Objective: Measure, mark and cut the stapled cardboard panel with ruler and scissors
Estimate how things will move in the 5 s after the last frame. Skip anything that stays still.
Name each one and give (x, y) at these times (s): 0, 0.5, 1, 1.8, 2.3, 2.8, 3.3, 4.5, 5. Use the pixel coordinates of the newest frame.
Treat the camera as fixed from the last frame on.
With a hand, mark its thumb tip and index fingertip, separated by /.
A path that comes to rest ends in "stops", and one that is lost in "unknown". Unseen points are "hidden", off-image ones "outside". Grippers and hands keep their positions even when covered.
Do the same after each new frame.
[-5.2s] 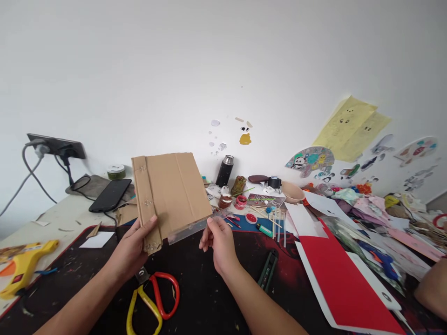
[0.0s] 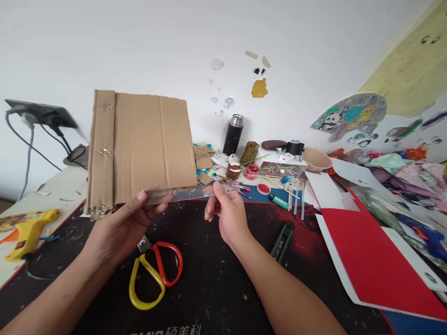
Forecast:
stapled cardboard panel: (141, 149) (142, 146) (146, 149) (149, 156) (147, 150) (146, 150) (145, 152) (147, 150) (108, 135)
clear plastic ruler: (190, 193) (193, 195) (194, 196) (196, 195) (195, 197) (195, 197) (196, 197) (196, 197) (175, 180)
left hand: (150, 193)/(152, 198) (155, 194)/(158, 196) (155, 195)/(156, 197) (161, 200)/(163, 199) (163, 199)/(163, 204) (163, 199)/(164, 204) (164, 198)/(167, 203) (165, 198)/(168, 205) (139, 184)/(135, 194)
right hand: (215, 178)/(204, 194) (209, 183)/(199, 195) (205, 185)/(202, 207) (203, 186)/(204, 208) (202, 188)/(201, 207) (201, 188)/(203, 206) (202, 186)/(201, 203) (201, 188)/(202, 207) (181, 207)/(178, 211)

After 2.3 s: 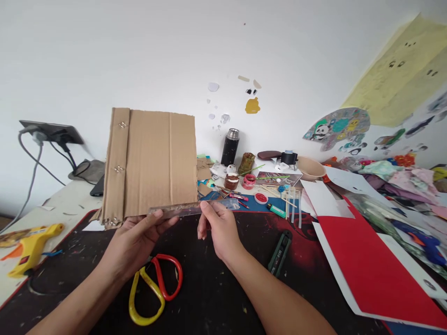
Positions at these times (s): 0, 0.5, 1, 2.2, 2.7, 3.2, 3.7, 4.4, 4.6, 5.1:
stapled cardboard panel: (151, 165) (150, 165) (149, 167) (151, 165) (116, 153) (92, 151) (116, 157) (121, 160) (120, 158) (134, 160)
clear plastic ruler: (195, 207) (194, 208) (195, 207) (195, 208) (176, 192) (159, 182) (170, 191) (170, 194) (167, 196) (178, 200)
red pencil: (242, 204) (242, 204) (242, 204) (242, 204) (242, 204) (242, 204) (242, 204) (243, 207) (236, 204) (181, 194)
left hand: (165, 210)/(165, 215) (165, 211)/(165, 215) (165, 210)/(168, 214) (166, 209)/(169, 216) (143, 197)/(138, 206) (132, 190)/(120, 198) (145, 195)/(136, 202) (147, 198)/(140, 207) (145, 198)/(142, 208) (158, 202)/(159, 207)
right hand: (201, 199)/(200, 218) (200, 199)/(202, 216) (201, 197)/(201, 213) (200, 199)/(201, 217) (181, 218)/(178, 222) (194, 235)/(191, 240) (243, 203)/(245, 203) (252, 214)/(253, 216) (245, 210)/(249, 220) (179, 208)/(187, 208)

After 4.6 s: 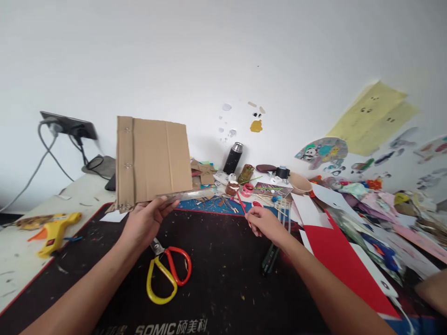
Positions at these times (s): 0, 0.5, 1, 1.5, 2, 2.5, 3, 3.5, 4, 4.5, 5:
stapled cardboard panel: (152, 160) (164, 163) (176, 164) (184, 169) (187, 169) (187, 170) (187, 170) (187, 170) (187, 170) (182, 169) (162, 163)
clear plastic ruler: (185, 195) (195, 199) (201, 205) (208, 210) (209, 211) (209, 211) (209, 211) (209, 211) (209, 211) (210, 209) (195, 196)
red pencil: (243, 207) (212, 194) (211, 206) (214, 211) (213, 211) (213, 210) (213, 210) (214, 209) (213, 209) (220, 204) (234, 199)
left hand: (169, 195)/(164, 204) (181, 199)/(178, 204) (188, 204)/(186, 213) (193, 206)/(189, 217) (196, 211)/(189, 219) (196, 211)/(189, 218) (197, 211)/(190, 219) (195, 210)/(192, 219) (194, 210)/(190, 219) (193, 206)/(193, 210) (176, 197)/(169, 205)
right hand: (246, 214)/(248, 223) (199, 205)/(203, 206) (191, 198)/(186, 205) (193, 200)/(190, 209) (192, 201)/(191, 211) (194, 199)/(191, 210) (193, 199)/(191, 210) (195, 198)/(193, 209) (195, 198)/(192, 210) (206, 191)/(201, 202) (221, 181)/(212, 191)

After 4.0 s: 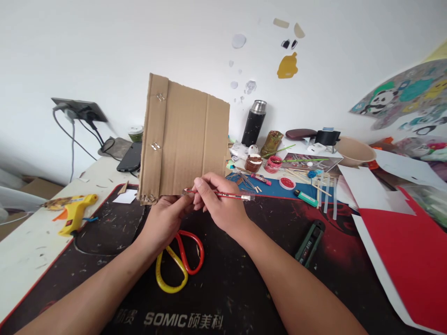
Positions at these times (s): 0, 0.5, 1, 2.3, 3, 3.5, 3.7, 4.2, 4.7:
stapled cardboard panel: (184, 140) (178, 140) (148, 133) (154, 132) (162, 131) (138, 153) (142, 157) (152, 178) (166, 199)
clear plastic ruler: (219, 194) (220, 190) (197, 175) (208, 178) (219, 170) (221, 167) (225, 163) (228, 163) (222, 167)
red pencil: (220, 194) (228, 187) (247, 179) (232, 186) (246, 174) (250, 174) (253, 175) (257, 174) (254, 175)
left hand: (198, 192)/(196, 203) (196, 188)/(199, 191) (173, 177)/(168, 187) (177, 182)/(177, 189) (80, 159)/(149, 164) (160, 175)/(153, 167) (169, 183)/(173, 177) unknown
right hand: (194, 178)/(195, 193) (208, 167)/(205, 183) (230, 152)/(220, 168) (207, 166)/(205, 185) (222, 156)/(222, 177) (225, 153)/(223, 177) (232, 151)/(228, 176) (238, 150)/(237, 176) (229, 156)/(225, 175)

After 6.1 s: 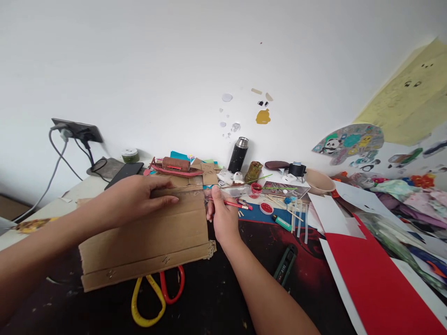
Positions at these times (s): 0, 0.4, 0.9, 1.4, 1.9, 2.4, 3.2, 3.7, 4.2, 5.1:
stapled cardboard panel: (145, 233) (138, 242) (139, 237) (139, 236) (137, 236) stops
left hand: (179, 196)/(164, 196) (180, 193)/(170, 194) (178, 191)/(165, 195) (175, 194)/(165, 193) (174, 195)/(164, 194) (173, 194)/(164, 192) stops
right hand: (216, 183)/(209, 208) (218, 181)/(213, 212) (217, 181)/(205, 198) (217, 181)/(204, 197) (215, 182)/(203, 199) (216, 182)/(201, 199) (205, 187)/(203, 210) stops

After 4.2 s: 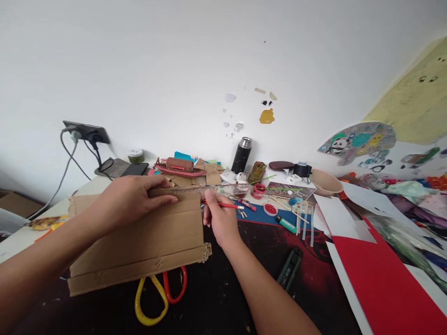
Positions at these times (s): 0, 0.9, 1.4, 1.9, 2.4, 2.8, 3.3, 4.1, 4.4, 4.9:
left hand: (174, 195)/(164, 194) (174, 192)/(166, 190) (173, 193)/(166, 189) (169, 196)/(173, 185) (172, 194)/(164, 190) (174, 193)/(166, 188) (173, 193)/(165, 189) stops

